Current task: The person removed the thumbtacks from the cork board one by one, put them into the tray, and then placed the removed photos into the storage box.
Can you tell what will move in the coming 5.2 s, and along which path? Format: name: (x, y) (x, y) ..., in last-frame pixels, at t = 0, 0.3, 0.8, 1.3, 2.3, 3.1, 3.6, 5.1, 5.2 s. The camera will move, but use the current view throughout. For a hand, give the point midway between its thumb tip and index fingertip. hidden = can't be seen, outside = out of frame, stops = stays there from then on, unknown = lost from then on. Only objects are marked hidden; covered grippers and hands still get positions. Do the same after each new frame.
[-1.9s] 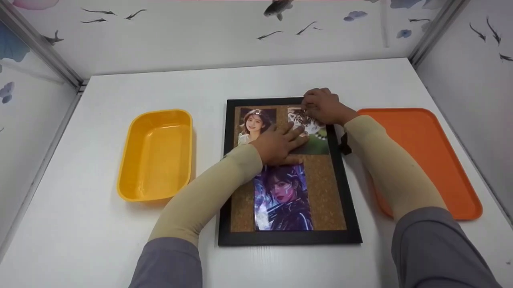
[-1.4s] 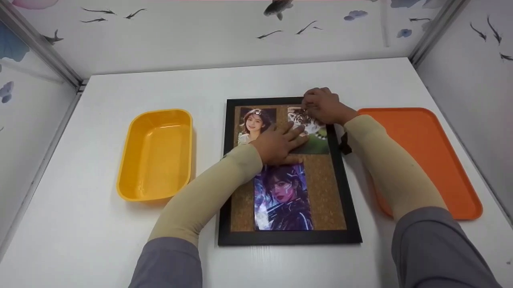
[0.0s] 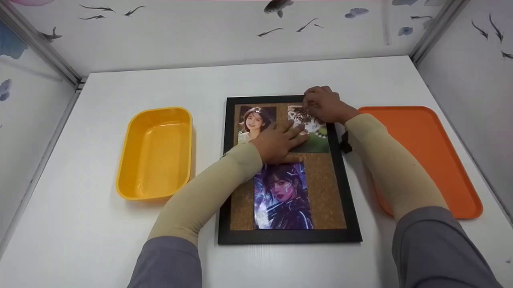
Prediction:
small metal thumbtack: (306, 110) (306, 109) (306, 110) (307, 110) (310, 110) (318, 112) (334, 120) (390, 143) (393, 145)
right hand: (310, 110) (309, 110) (309, 111) (309, 111) (313, 113) (321, 119) (338, 126) (394, 147) (397, 149)

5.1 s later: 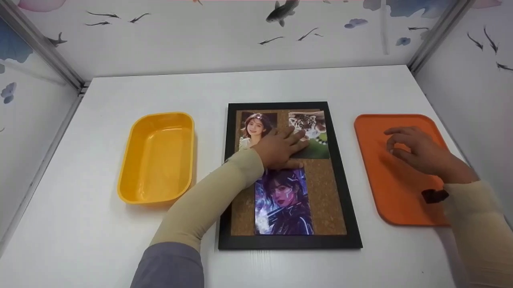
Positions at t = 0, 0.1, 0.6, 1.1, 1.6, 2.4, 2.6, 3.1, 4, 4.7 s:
small metal thumbtack: (390, 150) (392, 152) (400, 156) (400, 161) stops
right hand: (393, 155) (396, 156) (402, 160) (405, 164) (404, 166) (402, 166) (402, 165) (402, 164) (397, 155) (373, 146)

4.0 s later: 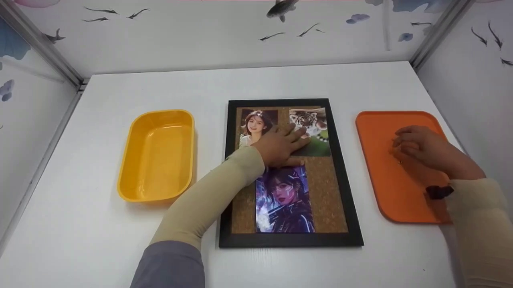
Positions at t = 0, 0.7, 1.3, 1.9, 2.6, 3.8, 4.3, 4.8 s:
right hand: (399, 152) (375, 144) (344, 133) (331, 121) (323, 117) (321, 114) (325, 112) (321, 116)

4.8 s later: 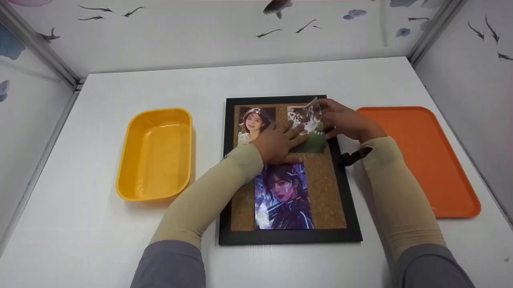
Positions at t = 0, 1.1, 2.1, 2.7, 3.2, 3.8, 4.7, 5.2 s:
tiger cub photo: (307, 127) (307, 126) (308, 125) (308, 126) (309, 125) (309, 125) (300, 117) (276, 113)
left hand: (309, 148) (310, 146) (253, 146) (164, 164) (144, 168) stops
right hand: (319, 113) (324, 118) (326, 119) (326, 121) (325, 118) (327, 119) (318, 107) (296, 102)

